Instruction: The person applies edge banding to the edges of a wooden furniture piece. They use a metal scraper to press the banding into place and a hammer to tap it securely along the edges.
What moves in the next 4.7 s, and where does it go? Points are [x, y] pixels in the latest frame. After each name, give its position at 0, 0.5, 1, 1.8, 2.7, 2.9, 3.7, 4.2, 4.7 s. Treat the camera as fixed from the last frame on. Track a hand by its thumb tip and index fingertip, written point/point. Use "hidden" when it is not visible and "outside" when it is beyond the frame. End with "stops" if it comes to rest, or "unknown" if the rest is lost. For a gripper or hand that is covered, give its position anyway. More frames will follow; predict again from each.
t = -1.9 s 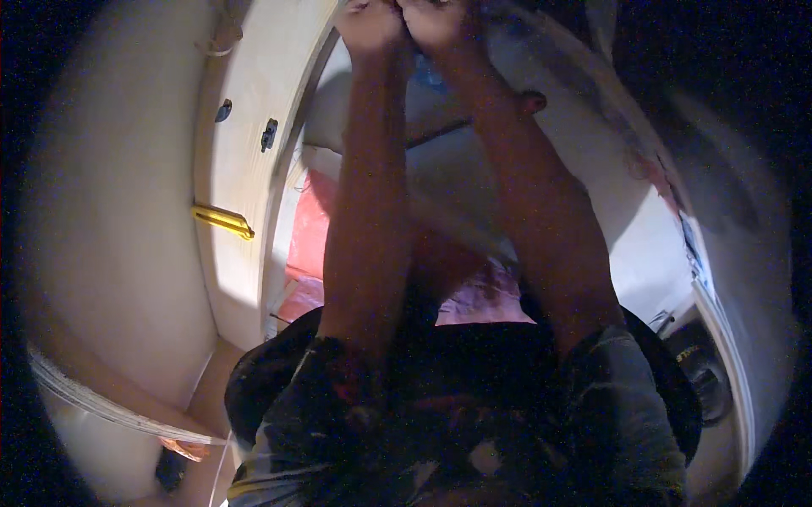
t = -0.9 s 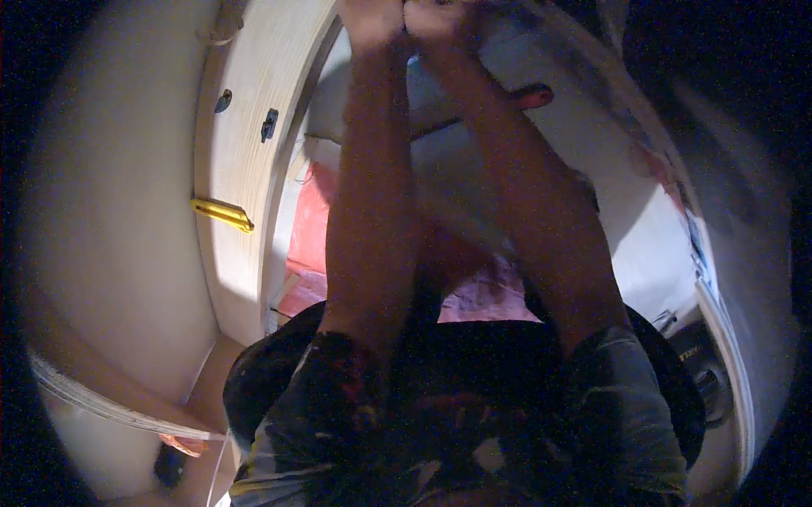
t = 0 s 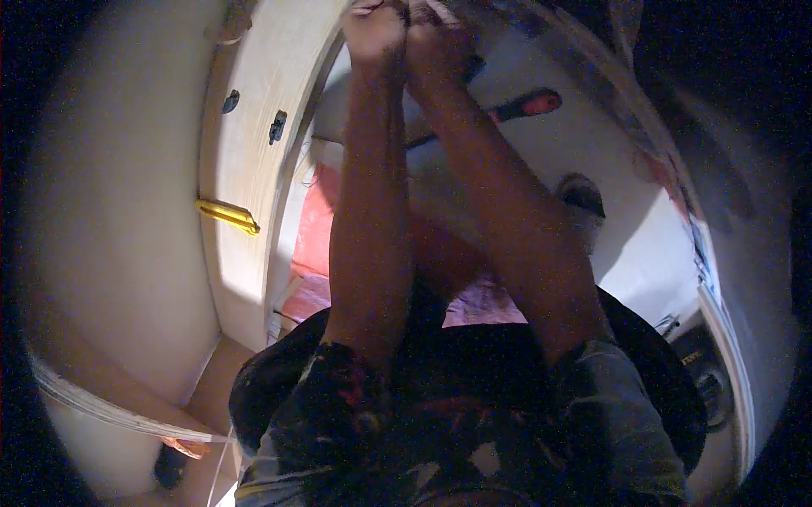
thin metal scraper blade: hidden hidden hidden hidden [320, 10] [265, 1] [279, 6] stops
left hand: outside outside outside outside [323, 32]/[328, 33] [276, 26]/[272, 27] [286, 23]/[279, 20] [290, 16]/[284, 15] [286, 23]/[278, 23]
right hand: outside/[416, 4] outside outside/[417, 13] outside outside outside outside outside outside

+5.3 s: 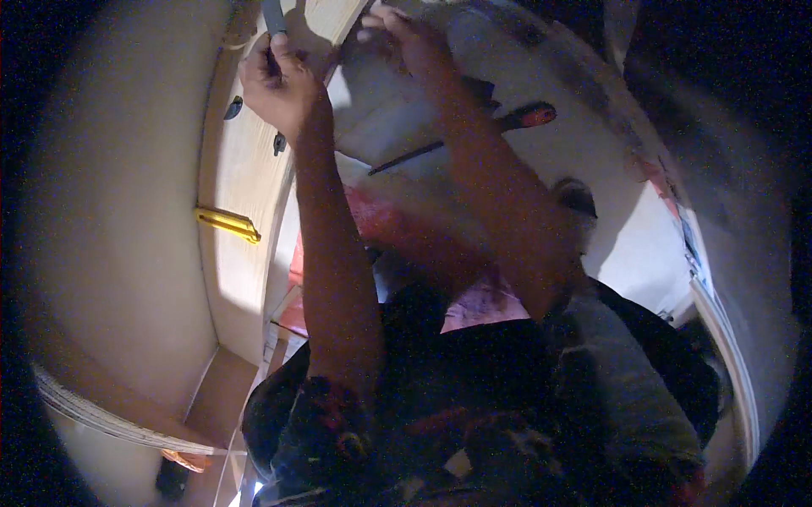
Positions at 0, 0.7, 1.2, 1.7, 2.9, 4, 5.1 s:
thin metal scraper blade: [274, 16] [406, 15] [414, 9] hidden hidden hidden hidden
left hand: [275, 45]/[275, 44] [391, 25]/[406, 25] [385, 16]/[401, 23] [408, 30]/[416, 36] [394, 9]/[418, 20] [398, 16]/[410, 20] [375, 4]/[394, 12]
right hand: [372, 16]/[351, 18] [412, 33]/[416, 31] [412, 15]/[408, 19] [426, 27]/[430, 29] [426, 14]/[426, 15] [418, 13]/[415, 19] [394, 12]/[392, 21]

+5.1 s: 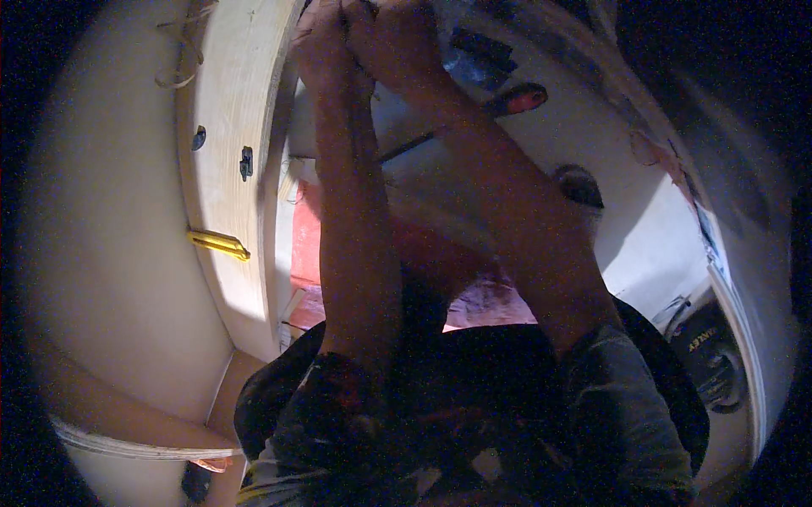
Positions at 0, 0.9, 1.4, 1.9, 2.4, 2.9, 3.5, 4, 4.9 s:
thin metal scraper blade: hidden hidden hidden [370, 45] [407, 50] [405, 50] [414, 50] [410, 42] hidden
left hand: outside/[355, 0] outside outside [336, 29]/[353, 33] outside outside outside outside outside
right hand: [351, 1]/[354, 10] outside/[348, 6] [354, 0]/[354, 13] [371, 70]/[373, 70] [411, 95]/[413, 87] [416, 88]/[415, 77] [416, 79]/[410, 82] [424, 85]/[423, 66] [463, 117]/[458, 111]

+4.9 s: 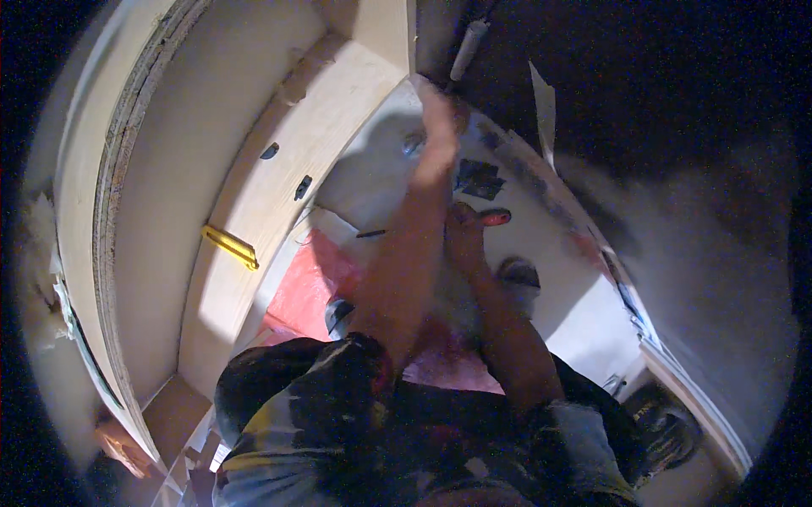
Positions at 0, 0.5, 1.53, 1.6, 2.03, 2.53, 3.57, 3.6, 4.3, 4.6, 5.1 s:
thin metal scraper blade: hidden hidden [604, 126] [591, 128] [569, 117] [643, 147] hidden hidden hidden hidden hidden
left hand: [464, 86]/[447, 67] [496, 120]/[488, 117] unknown
right hand: [448, 214]/[445, 210] [463, 237]/[462, 217] [647, 180]/[649, 119] [636, 182]/[637, 132] [605, 184]/[598, 149] [629, 154]/[622, 118] unknown

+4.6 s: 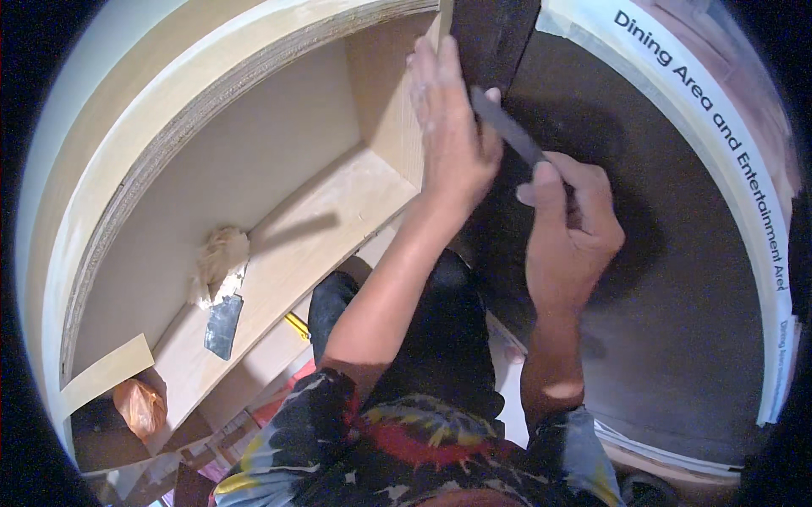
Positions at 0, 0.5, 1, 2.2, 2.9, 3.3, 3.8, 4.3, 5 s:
thin metal scraper blade: [509, 128] [524, 141] [521, 178] [490, 113] [457, 88] [459, 87] [449, 81] [454, 84] [463, 90]
left hand: [485, 102]/[443, 43] [471, 121]/[419, 76] [472, 138]/[415, 102] [463, 121]/[429, 78] [420, 71]/[430, 86] [420, 71]/[429, 86] [412, 65]/[423, 81] [418, 66]/[429, 80] [418, 68]/[430, 80]
right hand: [539, 169]/[541, 159] [549, 182]/[548, 169] [541, 213]/[541, 193] [522, 156]/[525, 147] [491, 102]/[498, 104] [492, 101]/[501, 101] [480, 91]/[490, 93] [486, 102]/[496, 110] [493, 108]/[490, 115]

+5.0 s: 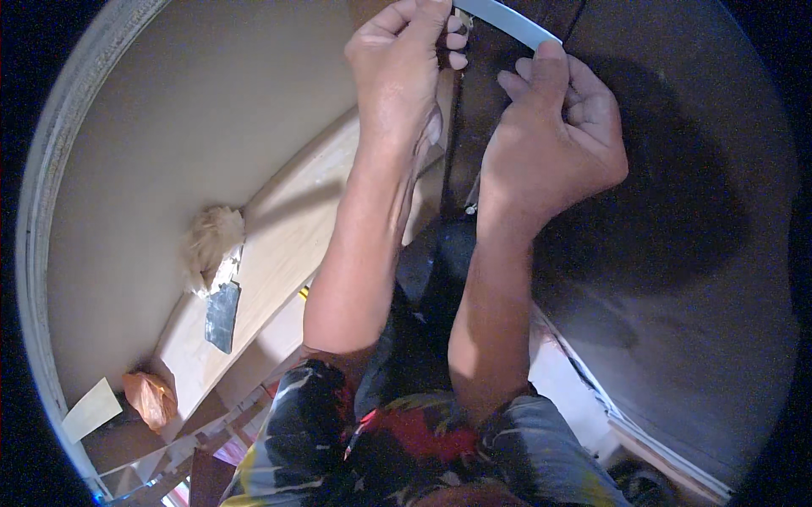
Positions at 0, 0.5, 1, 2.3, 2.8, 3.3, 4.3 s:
thin metal scraper blade: [502, 19] [472, 0] outside [488, 32] [488, 28] [490, 28] [485, 10]
left hand: outside/[453, 7] outside/[433, 8] outside/[435, 8] [436, 13]/[446, 29] [432, 2]/[445, 19] [435, 8]/[446, 23] outside/[442, 7]
right hand: [549, 43]/[542, 54] [528, 23]/[523, 35] [537, 4]/[536, 21] [534, 58]/[537, 67] [532, 53]/[536, 63] [533, 51]/[538, 62] [529, 34]/[531, 49]

